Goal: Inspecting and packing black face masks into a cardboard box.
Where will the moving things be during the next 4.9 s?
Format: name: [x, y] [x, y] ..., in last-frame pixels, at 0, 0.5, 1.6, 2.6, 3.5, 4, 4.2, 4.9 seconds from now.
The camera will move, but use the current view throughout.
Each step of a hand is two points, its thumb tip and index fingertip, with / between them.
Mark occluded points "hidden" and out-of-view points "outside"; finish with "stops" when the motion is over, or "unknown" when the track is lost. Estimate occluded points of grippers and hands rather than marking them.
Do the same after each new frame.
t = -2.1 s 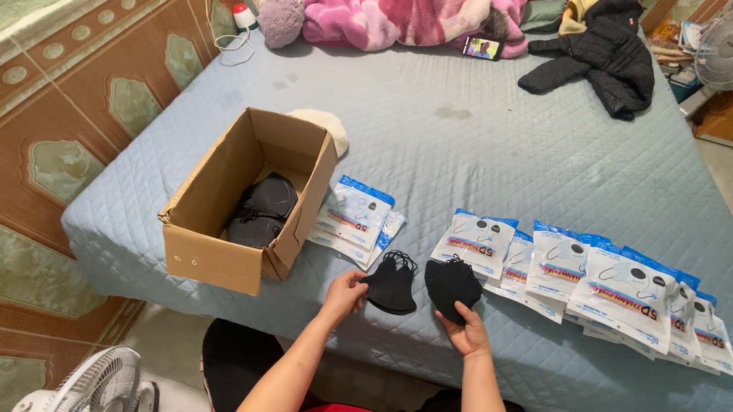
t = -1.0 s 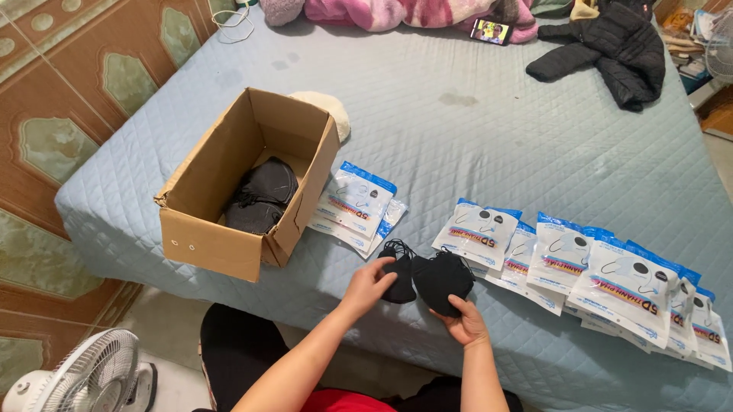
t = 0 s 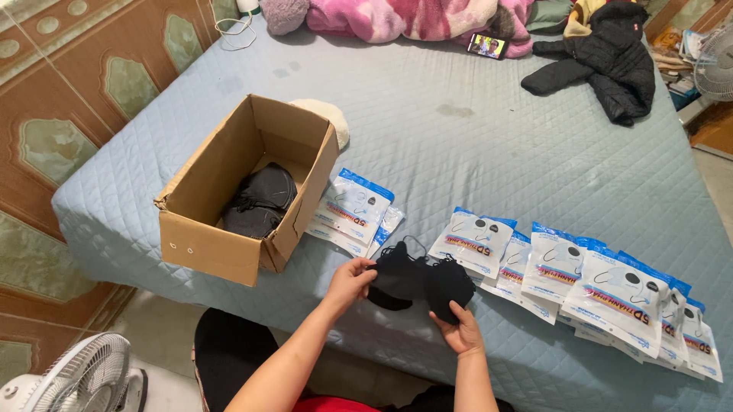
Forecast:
black face mask: [400, 274] [387, 283] [387, 283] [388, 284] [381, 272] hidden hidden hidden
black face mask: hidden hidden hidden hidden [431, 292] [387, 284] stops
left hand: [375, 272]/[376, 266] [364, 281]/[368, 275] [363, 279]/[368, 275] [365, 277]/[370, 270] [410, 290]/[411, 289] [367, 281]/[368, 280] [366, 279]/[369, 273] [365, 281]/[369, 272]

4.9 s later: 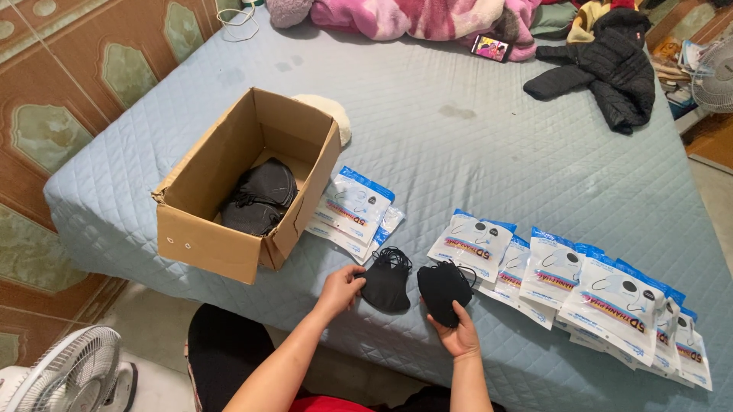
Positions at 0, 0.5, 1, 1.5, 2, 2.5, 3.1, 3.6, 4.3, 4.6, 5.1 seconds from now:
black face mask: hidden hidden hidden [435, 297] [410, 280] [386, 283] [385, 284] [385, 284] [386, 284] [387, 284] [384, 276]
left hand: [363, 280]/[366, 272] [363, 278]/[365, 272] [404, 284]/[401, 256] [413, 296]/[410, 286] [386, 275]/[387, 269] [361, 279]/[365, 270] [362, 280]/[367, 272] [362, 282]/[368, 272] [361, 281]/[367, 272] [362, 281]/[366, 270] [367, 277]/[371, 275]
right hand: [452, 300]/[440, 288] [449, 302]/[442, 289] [442, 308]/[442, 291] [439, 307]/[436, 292] [447, 303]/[445, 294] [451, 303]/[444, 287] [452, 302]/[444, 288] [459, 297]/[442, 286] [454, 300]/[440, 289] stops

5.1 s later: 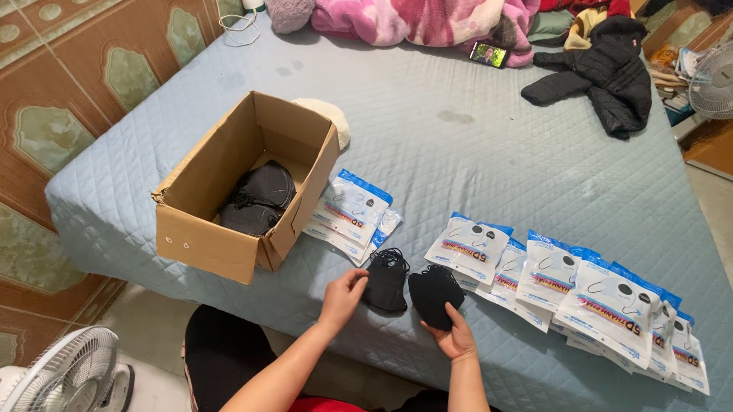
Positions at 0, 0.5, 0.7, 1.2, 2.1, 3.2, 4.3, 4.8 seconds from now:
black face mask: hidden hidden hidden [422, 300] [381, 284] [379, 286] [380, 286] [383, 280]
left hand: [364, 279]/[368, 277] [408, 298]/[408, 274] [408, 298]/[407, 271] [397, 297]/[402, 292] [356, 281]/[366, 276] [357, 281]/[367, 276] [358, 282]/[366, 276] [379, 279]/[383, 273]

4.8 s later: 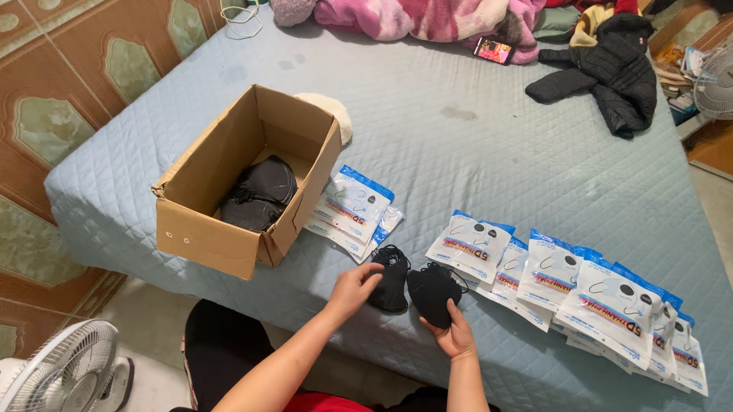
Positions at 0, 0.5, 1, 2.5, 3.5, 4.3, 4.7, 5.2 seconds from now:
black face mask: hidden [430, 295] [411, 283] [382, 282] [380, 283] [380, 267] [380, 267] hidden
black face mask: hidden hidden hidden hidden hidden [428, 297] [420, 300] [381, 281]
left hand: [379, 277]/[383, 270] [409, 293]/[411, 273] [390, 273]/[391, 272] [359, 276]/[362, 271] [358, 272]/[359, 270] [408, 293]/[409, 273] [393, 289]/[401, 286] [360, 271]/[364, 267]

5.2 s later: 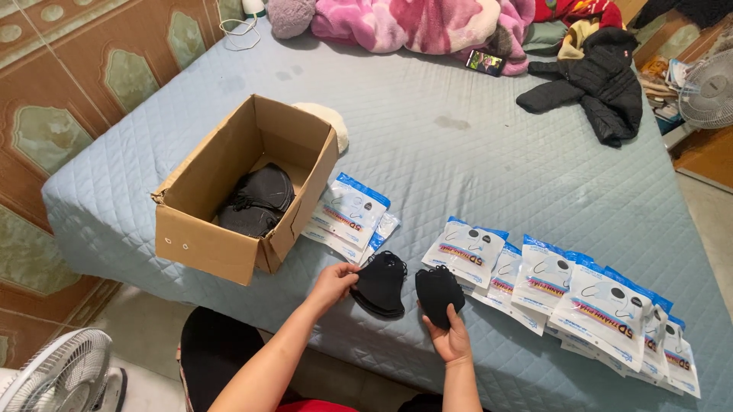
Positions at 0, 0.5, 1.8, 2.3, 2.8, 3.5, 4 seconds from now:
black face mask: hidden hidden hidden hidden [434, 299] [428, 297] [392, 278]
left hand: [357, 276]/[361, 272] [352, 281]/[360, 280] [365, 304]/[362, 276] [372, 289]/[369, 279] [405, 298]/[406, 274] [389, 289]/[393, 287] [359, 279]/[360, 275]

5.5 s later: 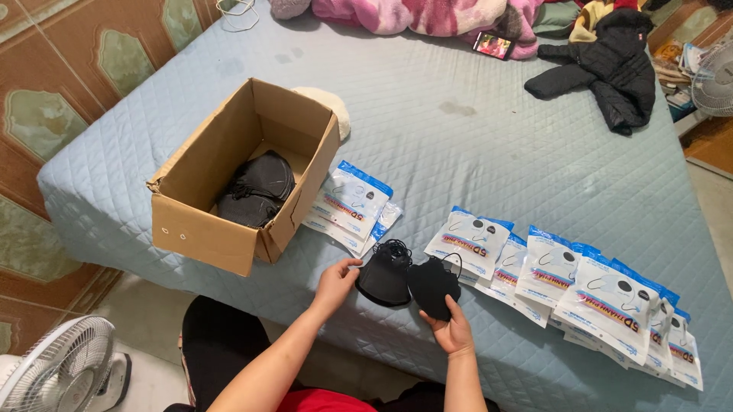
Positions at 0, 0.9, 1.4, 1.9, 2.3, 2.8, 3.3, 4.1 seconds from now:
black face mask: hidden [427, 287] [421, 287] [386, 263] [383, 274] [392, 255] [384, 278] [384, 277]
left hand: [356, 270]/[364, 266] [407, 291]/[405, 267] [396, 284]/[400, 280] [361, 263]/[364, 254] [355, 273]/[360, 260] [363, 256]/[369, 244] [357, 274]/[363, 263] [356, 272]/[364, 264]

